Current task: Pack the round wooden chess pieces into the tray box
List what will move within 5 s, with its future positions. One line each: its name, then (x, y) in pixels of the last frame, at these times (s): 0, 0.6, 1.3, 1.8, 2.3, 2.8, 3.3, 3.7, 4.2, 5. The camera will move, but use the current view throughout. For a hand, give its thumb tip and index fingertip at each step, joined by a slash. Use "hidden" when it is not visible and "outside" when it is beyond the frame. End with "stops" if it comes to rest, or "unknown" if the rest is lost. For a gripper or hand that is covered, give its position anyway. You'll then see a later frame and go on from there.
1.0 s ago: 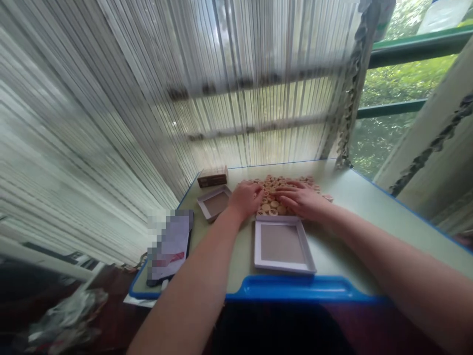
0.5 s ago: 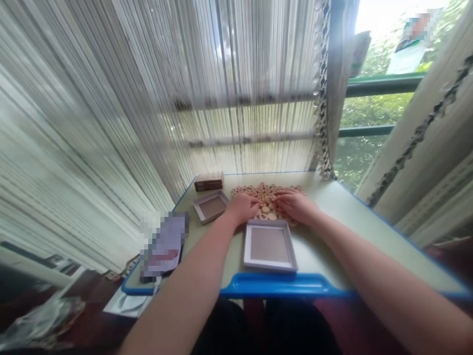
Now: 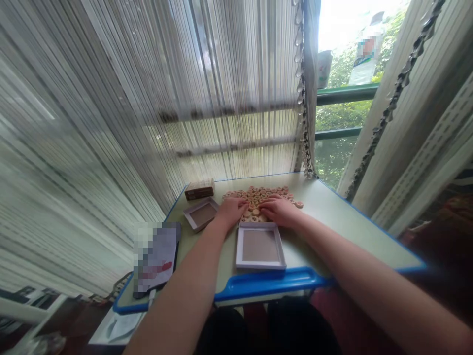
large white square tray box: (260, 247) (258, 237) (257, 234) (252, 237) stops
left hand: (250, 205)/(249, 206) (252, 219)/(253, 218) (252, 207)/(252, 210) (211, 175)/(213, 170) (245, 201)/(246, 205) (241, 194)/(243, 196) (248, 205)/(244, 202) (247, 207)/(244, 209) (248, 202)/(244, 207) (250, 205)/(242, 205)
right hand: (261, 208)/(257, 208) (262, 206)/(261, 205) (267, 203)/(264, 203) (266, 209)/(258, 212) (260, 214)/(261, 212) (261, 211)/(265, 213) (261, 209)/(266, 214) (265, 204)/(265, 206) (261, 212)/(262, 211) (259, 209)/(259, 210)

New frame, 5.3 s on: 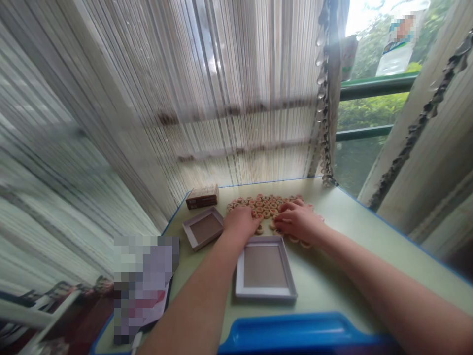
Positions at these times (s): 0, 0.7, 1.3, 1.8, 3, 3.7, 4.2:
left hand: (260, 219)/(252, 218) (252, 223)/(254, 220) (254, 213)/(249, 217) (270, 226)/(259, 227) (272, 226)/(263, 223) (276, 235)/(264, 232) (260, 213)/(256, 210)
right hand: (274, 224)/(274, 222) (275, 226)/(273, 226) (277, 224)/(276, 226) (280, 226)/(276, 226) (285, 223)/(293, 225) (295, 218)/(287, 216) (306, 216)/(307, 217)

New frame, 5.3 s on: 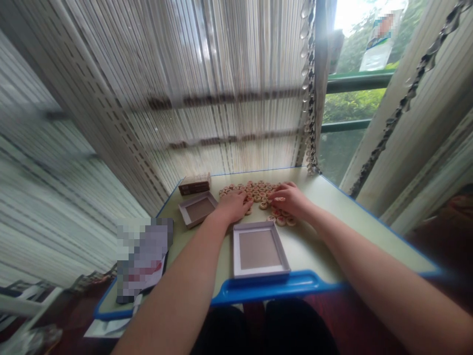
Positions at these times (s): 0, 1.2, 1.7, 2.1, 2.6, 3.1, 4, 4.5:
left hand: (254, 201)/(249, 198) (242, 211)/(244, 212) (239, 214)/(249, 209) (242, 210)/(235, 207) (233, 210)/(239, 208) (240, 207)/(243, 203) (251, 214)/(256, 208) (257, 206)/(260, 204)
right hand: (272, 201)/(269, 199) (267, 209)/(261, 208) (264, 209)/(265, 193) (276, 191)/(289, 183) (272, 194)/(285, 184) (275, 191)/(282, 183) (264, 209)/(259, 208) (267, 206)/(262, 206)

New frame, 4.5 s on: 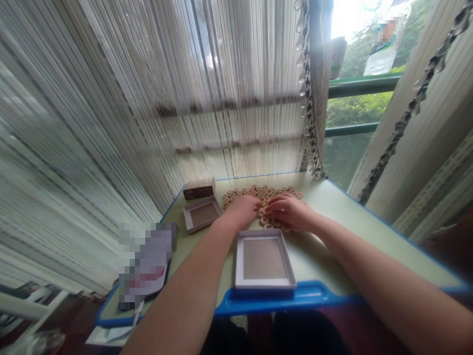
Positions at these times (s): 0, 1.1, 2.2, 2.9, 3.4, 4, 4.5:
large white square tray box: (264, 259) (264, 259) (270, 251) stops
left hand: (260, 211)/(263, 209) (267, 208)/(265, 210) (249, 202)/(248, 202) (253, 200)/(254, 202) (246, 199)/(248, 199) (231, 208)/(236, 207) (227, 204)/(234, 202)
right hand: (271, 211)/(266, 211) (283, 199)/(283, 193) (276, 224)/(276, 224) (279, 204)/(279, 207) (275, 215)/(272, 213) (267, 216)/(262, 214) (255, 211)/(254, 208)

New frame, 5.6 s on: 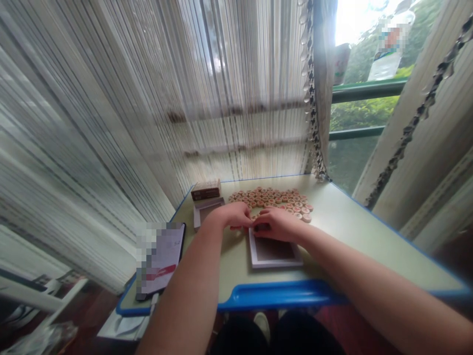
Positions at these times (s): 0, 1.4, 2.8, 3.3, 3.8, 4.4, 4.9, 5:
left hand: (249, 226)/(249, 230) (245, 221)/(248, 224) (249, 218)/(247, 224) (235, 201)/(239, 199) (237, 203)/(243, 198) (240, 202)/(241, 203) (247, 184)/(244, 180) (248, 186)/(246, 181)
right hand: (256, 234)/(252, 228) (255, 226)/(257, 225) (253, 227)/(256, 224) (255, 224)/(259, 223) (254, 228)/(250, 227) (263, 218)/(261, 216) (266, 213)/(265, 216) (267, 213)/(265, 216)

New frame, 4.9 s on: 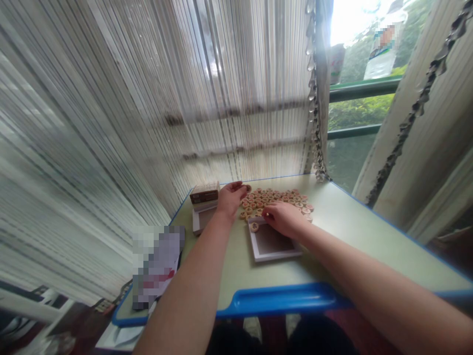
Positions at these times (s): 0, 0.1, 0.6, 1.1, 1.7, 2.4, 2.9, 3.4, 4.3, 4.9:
round wooden chess piece: (248, 188) (248, 190) (261, 194) (266, 219) (261, 235) (257, 232) stops
left hand: (247, 187)/(244, 183) (247, 189)/(245, 184) (260, 194)/(258, 189) (251, 199)/(252, 198) (249, 209)/(247, 211) (250, 202)/(247, 204) stops
right hand: (267, 216)/(266, 219) (268, 216)/(266, 219) (264, 207)/(263, 197) (265, 223)/(266, 219) (264, 237)/(265, 233) (258, 226)/(255, 224) (256, 233)/(254, 229) (257, 232)/(254, 229) (262, 238)/(259, 237) (259, 237)/(260, 235)

